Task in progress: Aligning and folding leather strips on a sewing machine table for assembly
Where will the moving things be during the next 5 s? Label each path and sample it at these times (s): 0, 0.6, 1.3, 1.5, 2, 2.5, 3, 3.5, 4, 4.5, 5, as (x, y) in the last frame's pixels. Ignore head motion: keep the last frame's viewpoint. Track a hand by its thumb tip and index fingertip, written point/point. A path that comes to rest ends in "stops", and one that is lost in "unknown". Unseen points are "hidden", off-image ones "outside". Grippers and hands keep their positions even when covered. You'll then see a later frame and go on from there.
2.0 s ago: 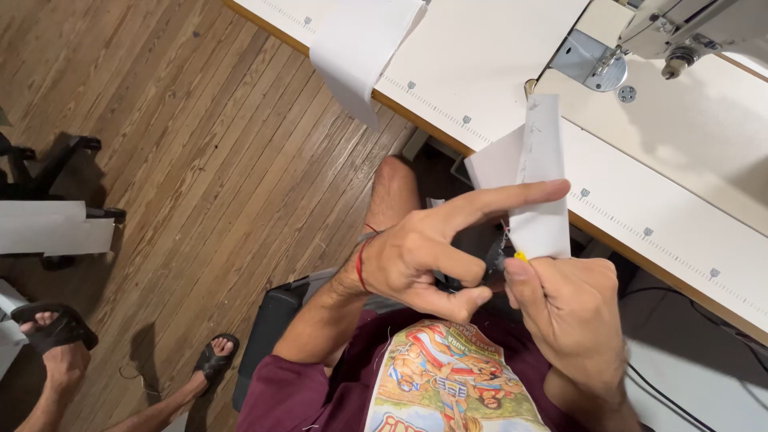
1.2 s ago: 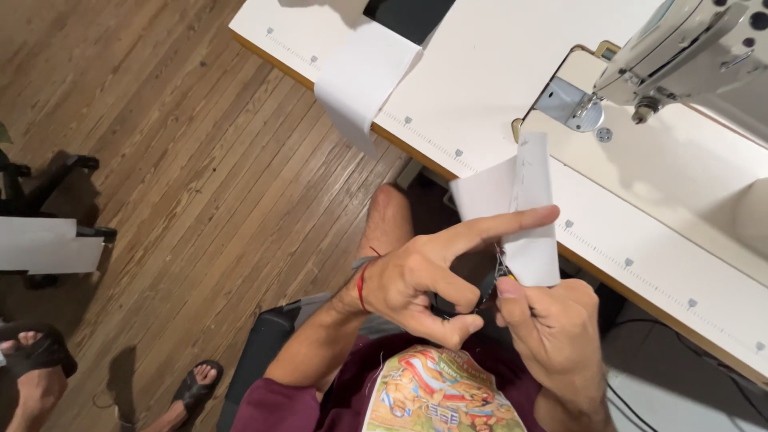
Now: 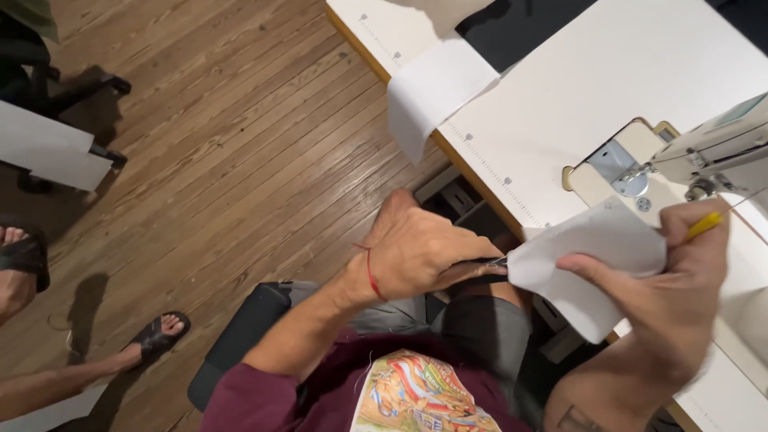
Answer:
white and black leather strips: (576, 262) (524, 225) (507, 191) (516, 199) (526, 202) (527, 207) (527, 206) (532, 205) (532, 208) (525, 211) (549, 255)
yellow-handled awl: (704, 223) (632, 98) (516, 287) (517, 285) (527, 289) (524, 292) (518, 286) (520, 293) (512, 283) (570, 295) (716, 292)
left hand: (496, 270)/(501, 255) (497, 268)/(469, 273) (491, 267)/(456, 273) (493, 272)/(455, 273) (486, 267)/(456, 269) (483, 267)/(472, 272) (493, 279)/(477, 283) (479, 274)/(442, 268) (475, 278)/(433, 261) (476, 280)/(445, 272) (508, 245)/(505, 240)
right hand: (563, 259)/(668, 244) (521, 180)/(576, 117) (513, 294)/(509, 314) (512, 293)/(505, 309) (518, 296)/(516, 324) (515, 301)/(524, 330) (510, 296)/(517, 324) (514, 302)/(518, 334) (509, 297)/(516, 330) (561, 301)/(513, 304) (614, 225)/(668, 284)

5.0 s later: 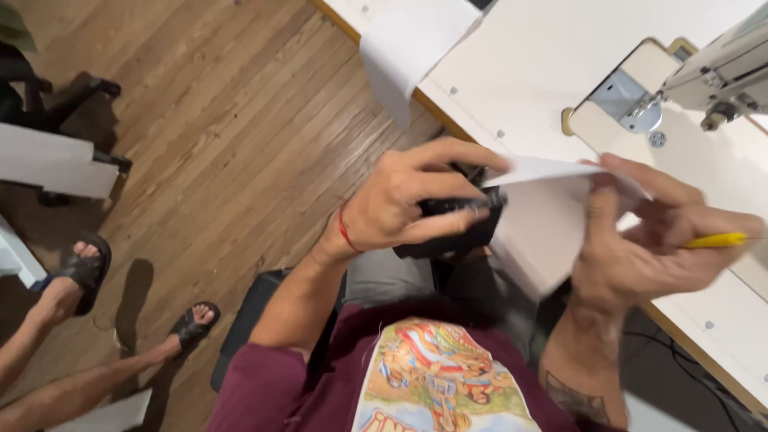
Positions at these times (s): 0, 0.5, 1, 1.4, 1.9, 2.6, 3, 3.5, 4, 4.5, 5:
white and black leather strips: (534, 216) (464, 174) (423, 189) (502, 244) (575, 299) (597, 243) (585, 226) (585, 232) (587, 234) (593, 199) (596, 81)
yellow-handled awl: (720, 240) (542, 219) (491, 225) (715, 260) outside outside stops
left hand: (486, 211)/(483, 206) (471, 146)/(474, 140) (445, 172)/(439, 151) (489, 257)/(485, 249) (560, 288)/(571, 282) (602, 224)/(620, 165) (575, 193)/(574, 169) (560, 190)/(562, 178) (561, 191)/(567, 178) (572, 84)/(546, 108) outside/(750, 82)
right hand: (608, 172)/(669, 233) (455, 180)/(508, 233) (433, 256)/(486, 243) (712, 268)/(730, 238) outside (671, 233)/(701, 236) (673, 232)/(699, 234) (675, 237)/(687, 245) (693, 236)/(697, 244) (739, 181)/(758, 203) (686, 156)/(683, 167)

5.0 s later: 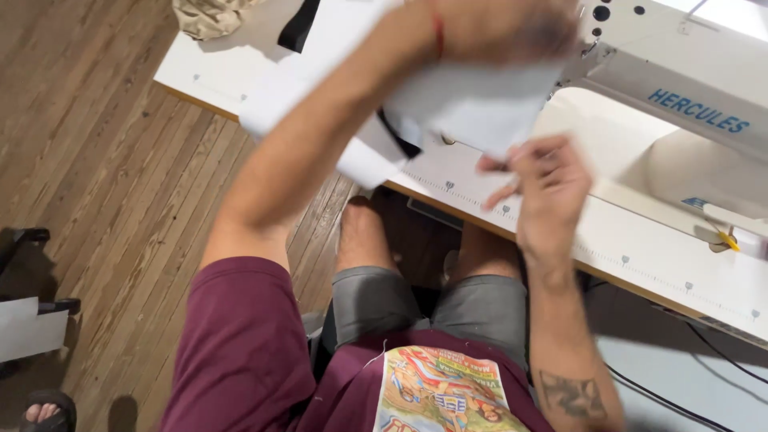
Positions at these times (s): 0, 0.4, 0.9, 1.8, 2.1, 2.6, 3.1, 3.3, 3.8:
white and black leather strips: (438, 108) (414, 140) (414, 135) (425, 122) stops
left hand: (555, 76)/(545, 76) (488, 127)/(488, 119) (486, 122)/(484, 120) (493, 110)/(492, 95) (496, 101)/(491, 88) (495, 103)/(491, 90) (495, 107)/(491, 91) (494, 108)/(490, 92) (493, 110)/(490, 102)
right hand: (518, 148)/(522, 157) (471, 179)/(476, 184) (471, 177)/(482, 184) (473, 166)/(480, 145) (476, 162)/(483, 140) stops

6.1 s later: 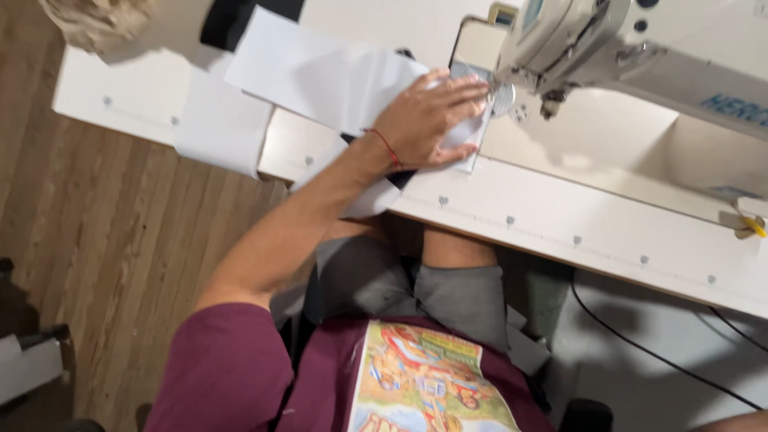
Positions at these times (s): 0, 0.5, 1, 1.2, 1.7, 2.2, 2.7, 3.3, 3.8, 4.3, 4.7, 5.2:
white and black leather strips: (362, 108) (353, 107) (354, 105) (356, 106) (356, 105) (357, 102) (361, 97) (360, 93) (363, 76) (362, 75) (363, 68) (370, 61)
left hand: (477, 151)/(485, 106) (470, 150)/(475, 110) (470, 152)/(475, 108) (470, 152)/(475, 108) (469, 158)/(474, 115) (473, 150)/(478, 104) (467, 155)/(480, 102) (471, 151)/(481, 99) (474, 130)/(488, 77) (477, 126)/(488, 73) (473, 125)/(489, 76) (478, 118)/(487, 68)

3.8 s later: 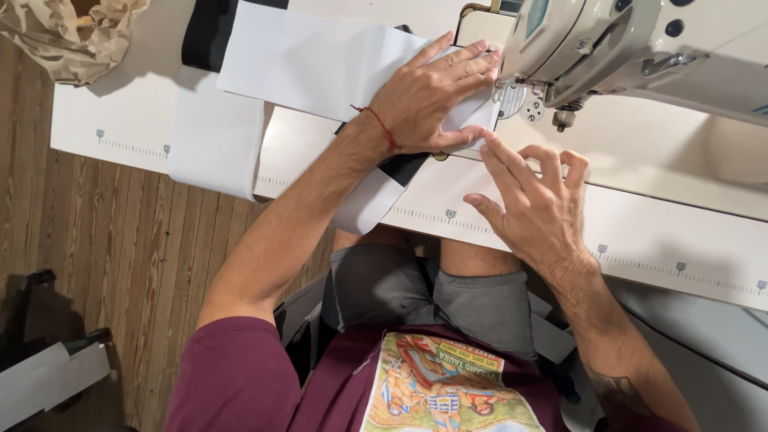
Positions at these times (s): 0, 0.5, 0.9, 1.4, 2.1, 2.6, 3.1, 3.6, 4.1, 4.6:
white and black leather strips: (356, 86) (355, 85) (356, 78) (363, 68) (357, 40) (354, 41) (354, 34) (358, 31) (380, 60) (361, 98)
left hand: (484, 134)/(497, 73) (487, 129)/(497, 68) (482, 129)/(499, 72) (488, 121)/(496, 62) (494, 85)/(507, 27) (490, 87)/(505, 23) (494, 85)/(511, 15) (494, 73)/(515, 7) (477, 27)/outside (423, 15)/outside
right hand: (461, 196)/(487, 145) (459, 188)/(489, 142) (462, 181)/(489, 136) (469, 176)/(492, 128) (735, 225)/outside (732, 223)/outside (735, 235)/outside (740, 241)/outside outside outside

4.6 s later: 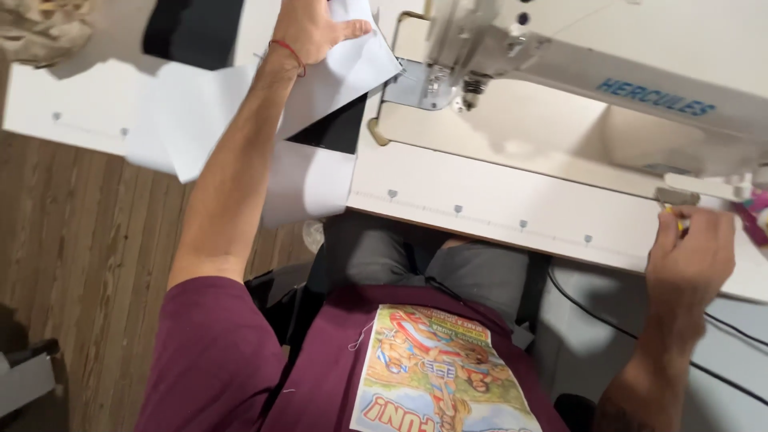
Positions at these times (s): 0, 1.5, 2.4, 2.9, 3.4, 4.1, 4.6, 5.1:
white and black leather strips: (318, 96) (321, 127) (316, 116) (301, 143) (301, 149) (297, 145) (301, 148) (315, 137)
yellow-handled awl: (674, 216) (404, 113) (286, 125) (308, 77) (318, 75) (329, 66) (324, 61) (308, 117)
left hand: (371, 25)/outside (316, 51)/(314, 53) (303, 35)/(302, 28) (260, 31)/(265, 24) (314, 32)/(313, 36) (313, 33)/(309, 38) (315, 41)/(309, 47) outside
right hand: (670, 213)/(676, 217) (397, 106)/(403, 112) (277, 130)/(282, 118) (307, 84)/(317, 91) (315, 82)/(325, 92) (327, 78)/(332, 77) (320, 72)/(327, 76) (312, 128)/(307, 115)

